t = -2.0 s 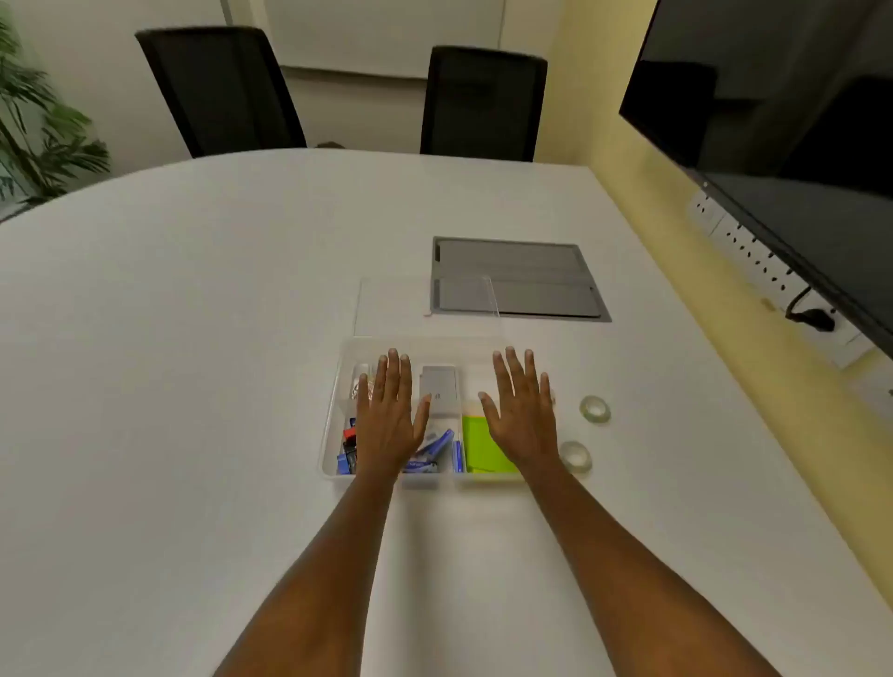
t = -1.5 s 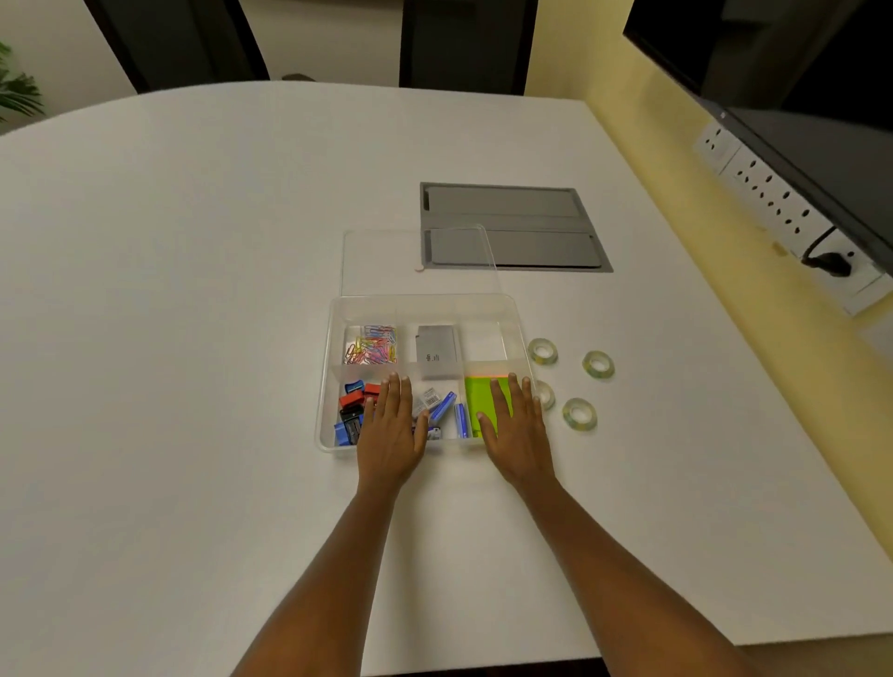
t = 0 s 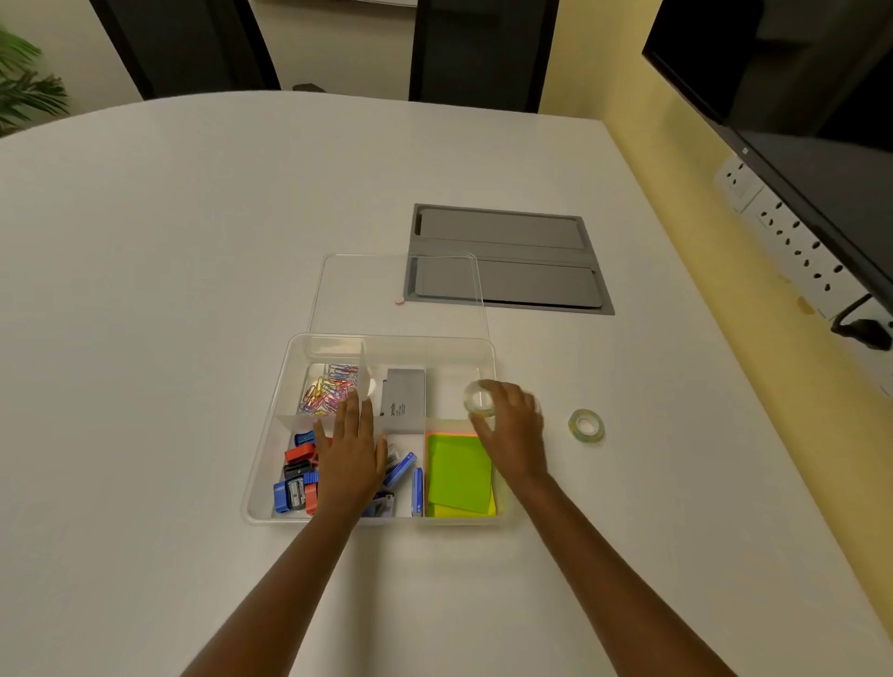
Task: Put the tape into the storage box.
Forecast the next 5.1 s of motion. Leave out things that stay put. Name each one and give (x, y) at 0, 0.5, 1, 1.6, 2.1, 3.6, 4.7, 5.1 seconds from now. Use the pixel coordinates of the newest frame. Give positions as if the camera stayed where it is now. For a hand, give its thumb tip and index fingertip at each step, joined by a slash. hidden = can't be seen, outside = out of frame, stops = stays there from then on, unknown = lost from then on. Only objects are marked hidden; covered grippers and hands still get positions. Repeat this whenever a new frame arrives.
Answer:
roll of clear tape: (480, 398) (451, 415) stops
roll of clear tape: (517, 462) (517, 464) (516, 465) (458, 402) (473, 404) (473, 404) (473, 404) hidden
roll of clear tape: (525, 405) (525, 405) (525, 405) (525, 405) (523, 417) (452, 392) (452, 392) (445, 387)
roll of clear tape: (586, 426) (586, 426) (586, 426) (586, 426) (586, 426) (547, 408) (459, 389) (450, 381)
left hand: (383, 432)/(363, 394) (380, 431)/(365, 396) (380, 431)/(367, 400) (377, 430)/(366, 401) (377, 430)/(366, 398) (378, 429)/(369, 400) (334, 407)/(314, 378) (306, 418)/(285, 386)
right hand: (474, 410)/(481, 380) (522, 425)/(507, 406) (507, 483)/(508, 463) (470, 394)/(470, 385) (521, 429)/(529, 414) (536, 412)/(534, 396) (483, 394)/(475, 380) (442, 384)/(451, 369)

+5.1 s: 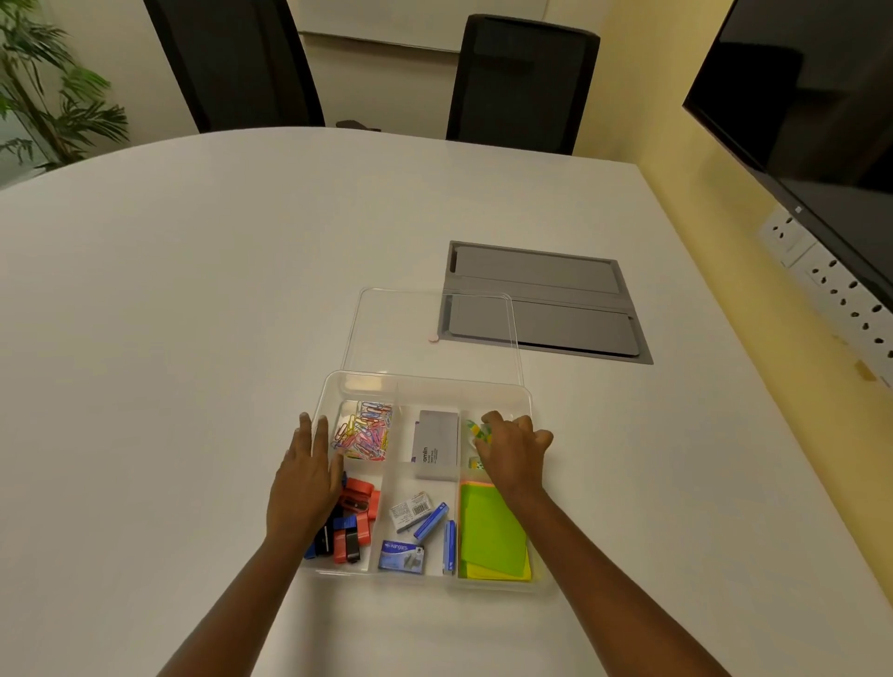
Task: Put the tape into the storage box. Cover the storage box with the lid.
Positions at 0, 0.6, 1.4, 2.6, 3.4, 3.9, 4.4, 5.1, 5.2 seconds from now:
left hand: (338, 459)/(319, 424) (341, 453)/(321, 420) (342, 455)/(322, 422) (340, 453)/(326, 425) (338, 454)/(328, 429) (341, 453)/(328, 429) (340, 452)/(321, 420) (338, 424)/(322, 403) (340, 404)/(327, 386)
right hand: (477, 431)/(486, 415) (500, 424)/(495, 406) (484, 418)/(487, 412) (496, 445)/(488, 437) (464, 427)/(486, 376) (482, 424)/(495, 371) (520, 465)/(536, 433) (528, 449)/(540, 416) (531, 423)/(540, 398)

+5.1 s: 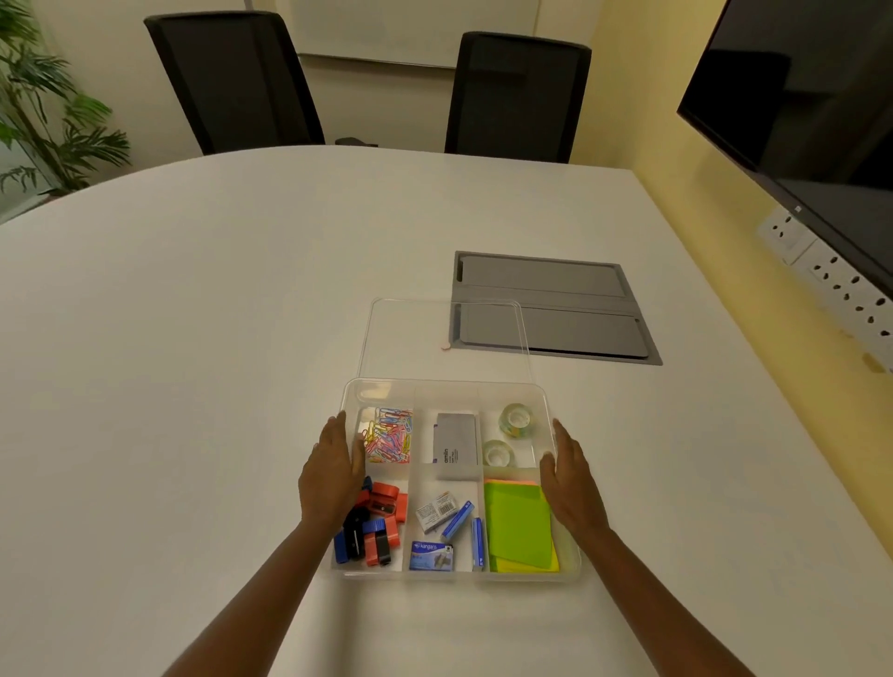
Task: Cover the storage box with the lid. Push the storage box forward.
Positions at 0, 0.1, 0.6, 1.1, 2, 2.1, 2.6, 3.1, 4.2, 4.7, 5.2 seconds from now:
clear plastic lid with red dot: (446, 341) (446, 341) (444, 338) (447, 326) (464, 327) (473, 305) (455, 356) (424, 361) (445, 472) (442, 481) (440, 480)
left hand: (359, 436)/(341, 415) (360, 416)/(345, 398) (347, 355)/(348, 371) (351, 358)/(352, 351) (307, 334)/(330, 335) (298, 334)/(338, 330) (313, 391)/(327, 393) (299, 416)/(315, 410) (326, 488)/(319, 472) (325, 499)/(317, 489) (319, 516)/(305, 490)
right hand: (547, 453)/(557, 420) (548, 427)/(555, 402) (527, 368)/(533, 366) (551, 344)/(543, 334) (611, 315)/(600, 315) (615, 301)/(616, 308) (616, 336)/(629, 324) (599, 446)/(592, 427) (575, 538)/(576, 525) (569, 558)/(567, 566) (537, 543)/(564, 510)

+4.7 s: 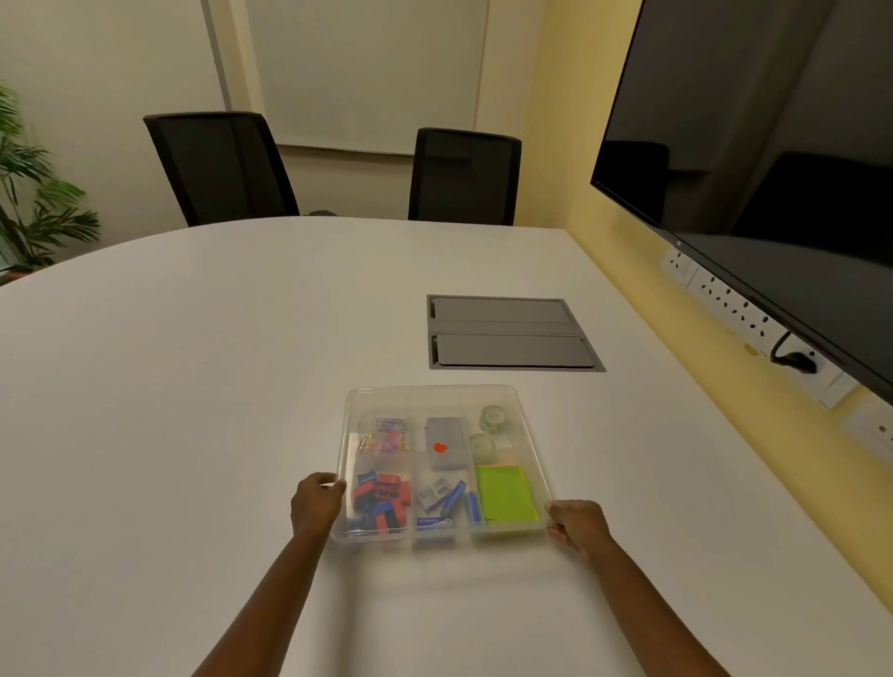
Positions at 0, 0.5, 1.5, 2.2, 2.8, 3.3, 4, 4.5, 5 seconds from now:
left hand: (341, 484)/(331, 480) (338, 494)/(322, 479) (359, 496)/(335, 474) (364, 446)/(343, 420) (367, 409)/(351, 394) (357, 409)/(349, 400) (355, 404)/(352, 397) stops
right hand: (548, 513)/(546, 515) (521, 499)/(539, 475) (420, 501)/(427, 529) (403, 456)/(414, 423) (400, 428)/(409, 398) (371, 412)/(376, 386) (388, 410)/(398, 381) (441, 405)/(455, 379) (492, 406)/(512, 382)

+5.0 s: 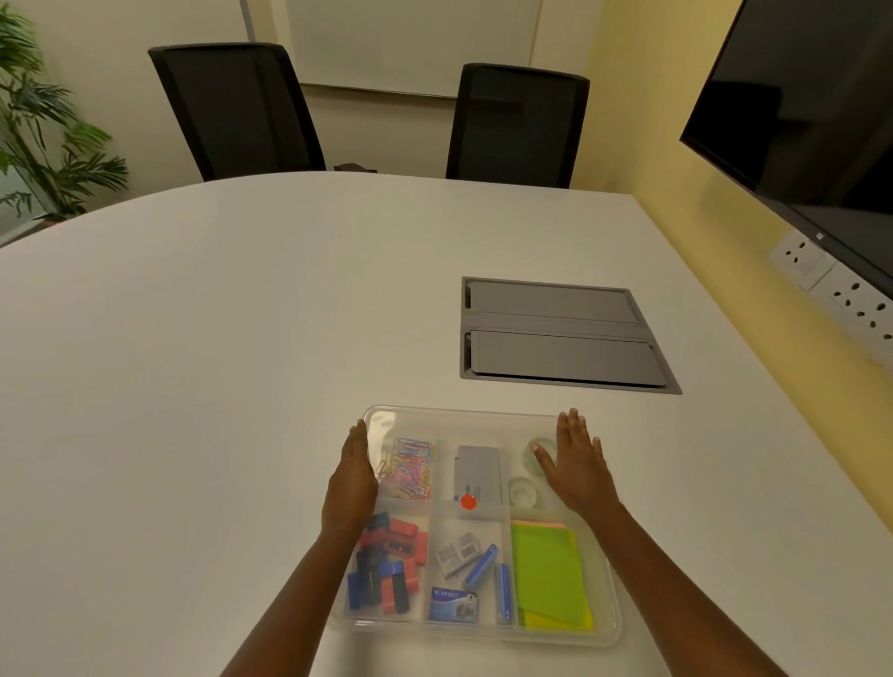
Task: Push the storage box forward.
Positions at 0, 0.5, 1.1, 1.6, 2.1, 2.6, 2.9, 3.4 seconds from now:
clear plastic storage box: (474, 522) (474, 522) (474, 522) (470, 519) (480, 489) (484, 461) (486, 440) (486, 440)
clear plastic lid with red dot: (472, 510) (471, 510) (471, 509) (470, 510) (481, 477) (483, 447) (485, 427) (486, 429)
left hand: (364, 432)/(367, 422) (370, 434)/(374, 423) (368, 444)/(357, 428) (357, 535)/(333, 507) (351, 496)/(354, 491) (366, 461)/(370, 456) (380, 443)/(371, 430) (480, 477)/(464, 439)
right hand: (536, 444)/(564, 411) (541, 448)/(566, 413) (560, 514)/(582, 477) (585, 556)/(596, 538) (598, 514)/(596, 504) (592, 486)/(591, 478) (588, 468)/(597, 457) (496, 480)/(512, 445)

